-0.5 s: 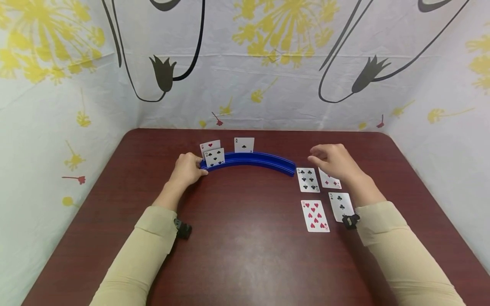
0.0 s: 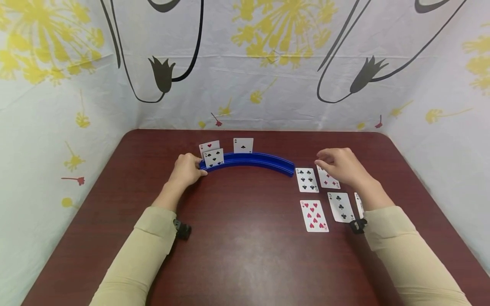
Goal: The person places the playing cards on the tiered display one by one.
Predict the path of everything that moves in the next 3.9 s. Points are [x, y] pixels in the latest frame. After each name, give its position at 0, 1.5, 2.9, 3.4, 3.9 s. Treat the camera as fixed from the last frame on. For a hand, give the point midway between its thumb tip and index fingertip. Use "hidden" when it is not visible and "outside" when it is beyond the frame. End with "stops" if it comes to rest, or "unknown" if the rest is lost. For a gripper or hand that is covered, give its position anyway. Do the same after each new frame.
right hand: [321, 159] [342, 171] [359, 194] [363, 200] [367, 204]

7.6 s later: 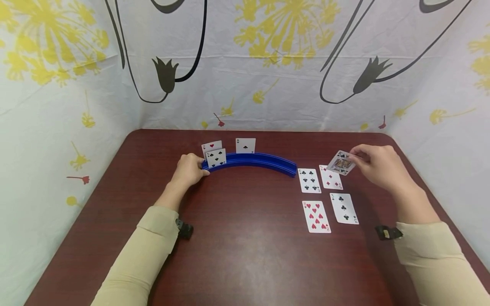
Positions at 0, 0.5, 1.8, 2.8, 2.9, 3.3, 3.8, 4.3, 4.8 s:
king of spades playing card: [342, 163] [332, 159] [303, 151] [282, 153] [279, 154] [273, 154] [266, 154] [260, 153] [252, 154]
right hand: [354, 158] [344, 153] [313, 145] [290, 146] [287, 146] [280, 147] [273, 147] [267, 146] [259, 147]

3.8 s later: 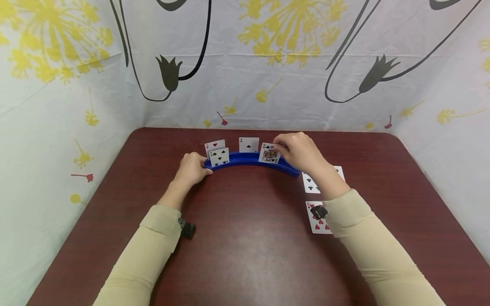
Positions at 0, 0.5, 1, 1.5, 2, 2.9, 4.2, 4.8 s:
king of spades playing card: [269, 154] [263, 152] [255, 153] [252, 153] stops
right hand: [277, 146] [270, 146] [263, 147] [258, 147] [256, 148] [261, 146] [304, 145] [317, 149]

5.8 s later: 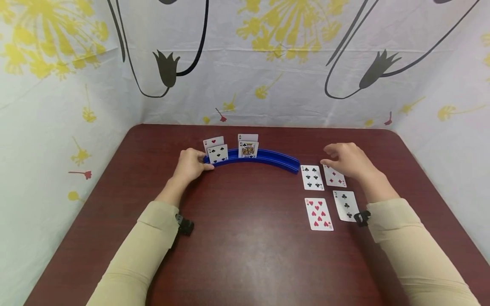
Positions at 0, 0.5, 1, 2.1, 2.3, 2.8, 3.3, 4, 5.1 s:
five of diamonds playing card: [335, 175] [335, 175] [336, 175] [337, 173] [339, 169] [340, 168] [340, 163] [331, 156] [311, 147]
right hand: [327, 155] [334, 166] [336, 171] [338, 170] [342, 163] [348, 157] [347, 155] [341, 150] [320, 141]

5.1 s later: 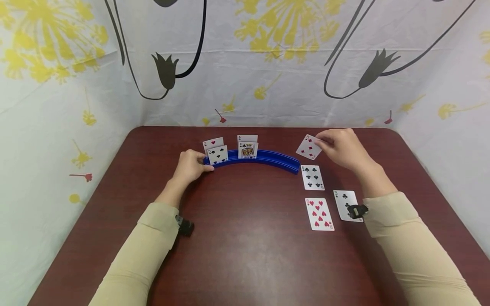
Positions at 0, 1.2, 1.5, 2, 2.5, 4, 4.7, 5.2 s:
five of diamonds playing card: [310, 147] [288, 145] [286, 145] [278, 146] [274, 146] stops
right hand: [320, 141] [297, 138] [294, 138] [285, 138] [281, 139] [308, 148] [317, 152] [324, 156]

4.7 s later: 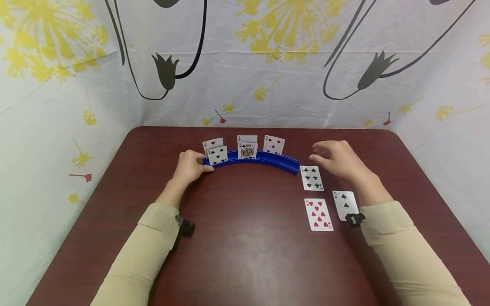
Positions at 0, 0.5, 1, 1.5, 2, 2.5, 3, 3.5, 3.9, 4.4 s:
right hand: [316, 153] [323, 157] [328, 161] [333, 166] [338, 171] [342, 180] [345, 191] [349, 201] [353, 203] [354, 205]

